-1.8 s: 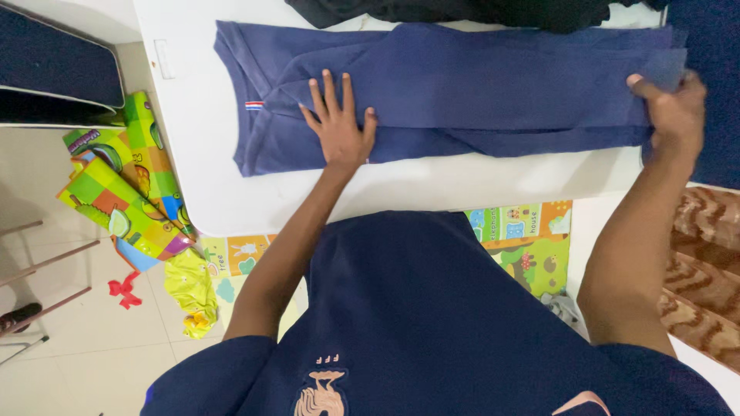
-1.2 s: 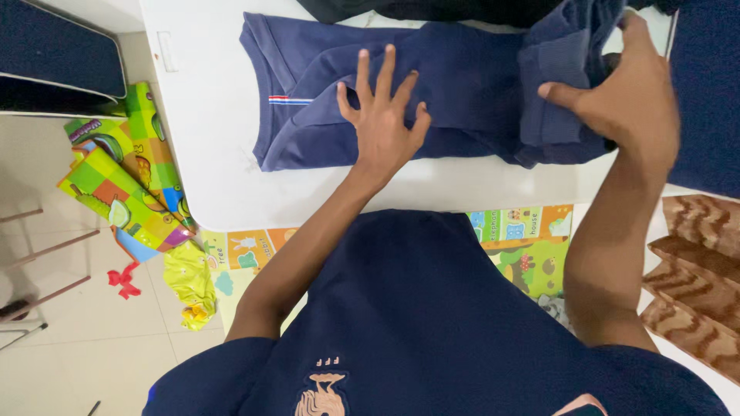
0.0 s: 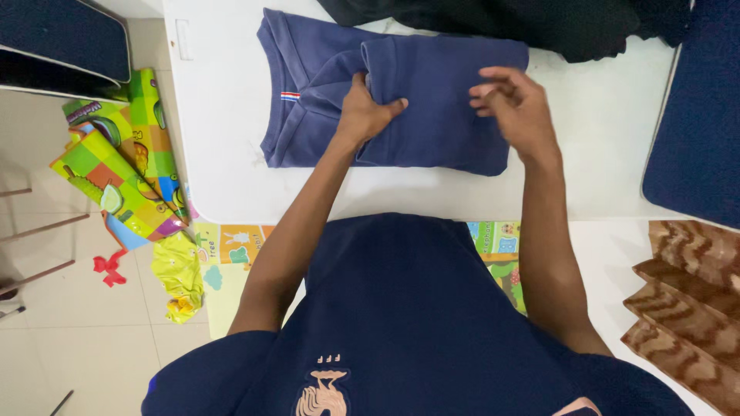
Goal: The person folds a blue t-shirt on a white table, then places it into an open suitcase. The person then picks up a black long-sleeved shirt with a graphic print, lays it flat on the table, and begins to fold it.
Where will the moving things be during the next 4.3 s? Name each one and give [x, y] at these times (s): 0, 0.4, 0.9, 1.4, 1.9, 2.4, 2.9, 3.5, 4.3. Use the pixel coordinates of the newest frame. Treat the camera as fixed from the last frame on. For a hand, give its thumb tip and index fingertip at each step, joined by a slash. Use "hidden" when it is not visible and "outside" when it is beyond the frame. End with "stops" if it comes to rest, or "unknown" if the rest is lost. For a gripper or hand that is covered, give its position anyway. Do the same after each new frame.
blue crew-neck shirt: [410, 102] [391, 90] [408, 99] [431, 106] [421, 105] [420, 107] [420, 107] [420, 107] [426, 110]
left hand: [406, 100]/[373, 75] [345, 84]/[325, 75] [356, 95]/[319, 87] [374, 94]/[354, 75] [357, 100]/[317, 76] [410, 100]/[396, 55] [428, 98]/[430, 64] [399, 133]/[393, 89] [397, 123]/[386, 83]
right hand: [485, 91]/[481, 74] [522, 95]/[522, 80] [498, 92]/[505, 82] [527, 90]/[541, 87] [500, 96]/[532, 78] [416, 118]/[452, 71] [408, 128]/[447, 72] [406, 124]/[451, 68] [539, 113]/[524, 119]

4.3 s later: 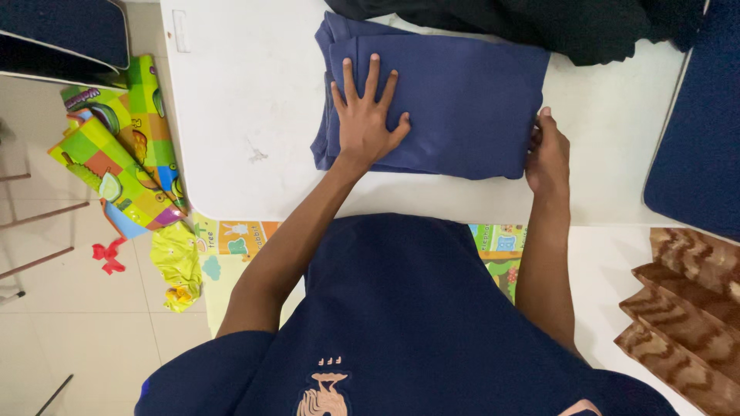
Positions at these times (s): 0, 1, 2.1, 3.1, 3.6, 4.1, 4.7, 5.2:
blue crew-neck shirt: [434, 104] [440, 104] [389, 95] [375, 96] [378, 101] [386, 95] [406, 121] [405, 124]
left hand: [404, 117]/[393, 75] [426, 123]/[420, 76] [387, 121]/[373, 76] [332, 76]/[327, 61] [345, 89]/[339, 63] [371, 109]/[367, 72] [396, 108]/[398, 79] [389, 109]/[391, 76]
right hand: [548, 110]/[531, 116] [522, 104]/[484, 80] [410, 89]/[439, 55] [340, 98]/[347, 53] [350, 81]/[354, 40] [390, 56]/[390, 24] [432, 116]/[450, 86] [400, 121]/[421, 82]

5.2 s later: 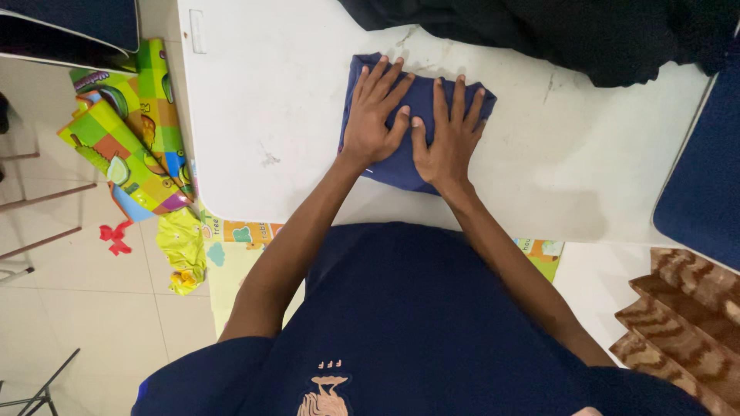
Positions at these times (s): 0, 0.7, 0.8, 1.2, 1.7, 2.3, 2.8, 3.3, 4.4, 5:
blue crew-neck shirt: [419, 125] [405, 132] [406, 131] [444, 126] [403, 129] [424, 128] [426, 116] [424, 118] [424, 120] [427, 128]
left hand: [403, 109]/[408, 76] [370, 103]/[343, 105] [376, 106]/[361, 109] [429, 107]/[434, 91] [451, 117]/[453, 86] [369, 109]/[358, 126] [370, 77]/[367, 97] [365, 89]/[359, 94] [372, 94]/[352, 91] [400, 102]/[367, 97]
right hand: [414, 122]/[438, 83] [421, 123]/[445, 95] [429, 123]/[447, 104] [473, 122]/[469, 90] [461, 134]/[456, 121] [490, 106]/[489, 116] [497, 99]/[497, 102] [499, 100]/[500, 107] [474, 116]/[482, 122] [480, 104]/[483, 102]

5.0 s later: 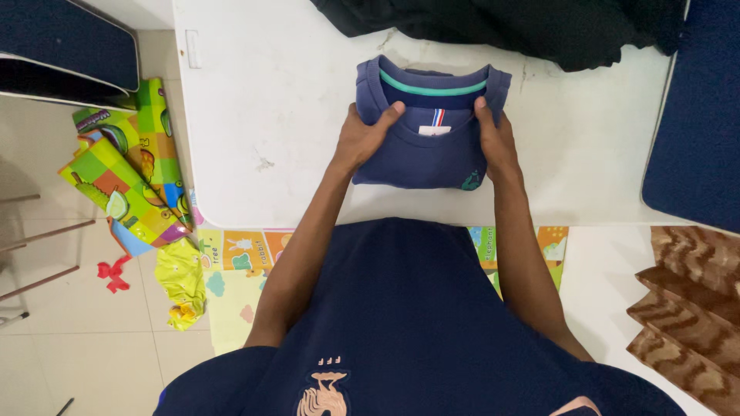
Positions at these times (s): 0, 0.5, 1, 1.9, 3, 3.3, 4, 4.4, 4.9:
blue crew-neck shirt: [429, 131] [431, 125] [430, 119] [461, 144] [467, 170] [465, 167] [579, 138] outside outside
left hand: [400, 108]/[368, 107] [420, 113]/[368, 96] [418, 88]/[365, 67] [423, 115]/[401, 95] [437, 177]/[459, 105] [442, 171]/[458, 97] [558, 119]/[629, 15] outside outside
right hand: [478, 102]/[481, 101] [445, 113]/[481, 89] [458, 91]/[490, 76] [529, 135]/[523, 135] [451, 194]/[508, 185] [453, 188]/[516, 189] [605, 222]/[642, 192] outside outside

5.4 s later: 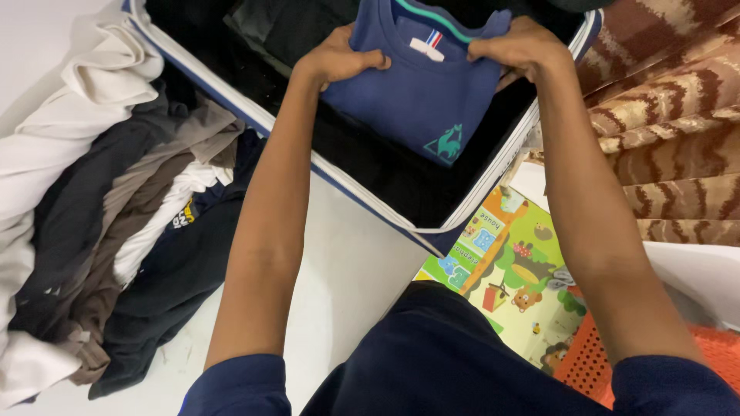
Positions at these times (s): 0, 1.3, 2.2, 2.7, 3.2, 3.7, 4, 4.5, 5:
blue crew-neck shirt: [416, 75] [421, 105] [429, 111] [432, 92] stops
left hand: [384, 65]/[376, 34] [390, 88]/[376, 42] [401, 104]/[395, 32] [400, 158]/[421, 59] [400, 155]/[425, 55] [400, 152]/[428, 50] [399, 136]/[419, 52] [401, 102]/[394, 90] [387, 151]/[380, 121]
right hand: [470, 57]/[492, 48] [439, 94]/[458, 44] [442, 96]/[449, 31] [411, 164]/[427, 70] [415, 163]/[431, 64] [419, 159]/[436, 57] [436, 152]/[441, 50] [460, 65]/[459, 56] unknown

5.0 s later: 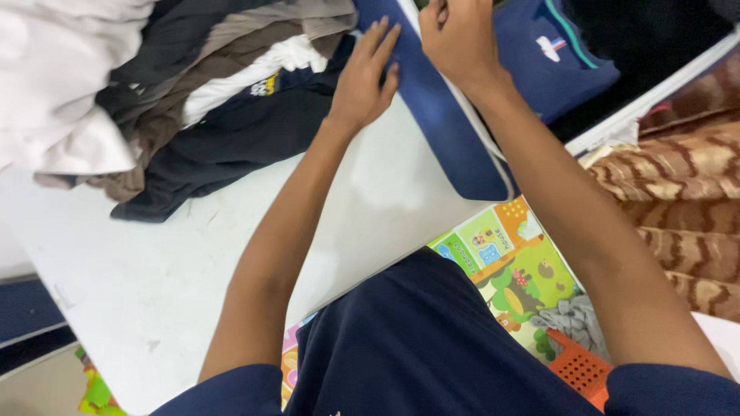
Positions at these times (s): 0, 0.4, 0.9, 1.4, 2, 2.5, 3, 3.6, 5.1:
black garment: [231, 144] [231, 144] [231, 144] [231, 144] [231, 144] [182, 75] [178, 90] [158, 92] [298, 76]
left hand: [391, 68]/[395, 30] [360, 143]/[360, 119] [325, 175]/[309, 162] [297, 179]/[279, 168] [212, 147]/[172, 148] [228, 159]/[202, 159] [223, 157]/[178, 156] [199, 118]/[211, 124] [309, 131]/[292, 109]

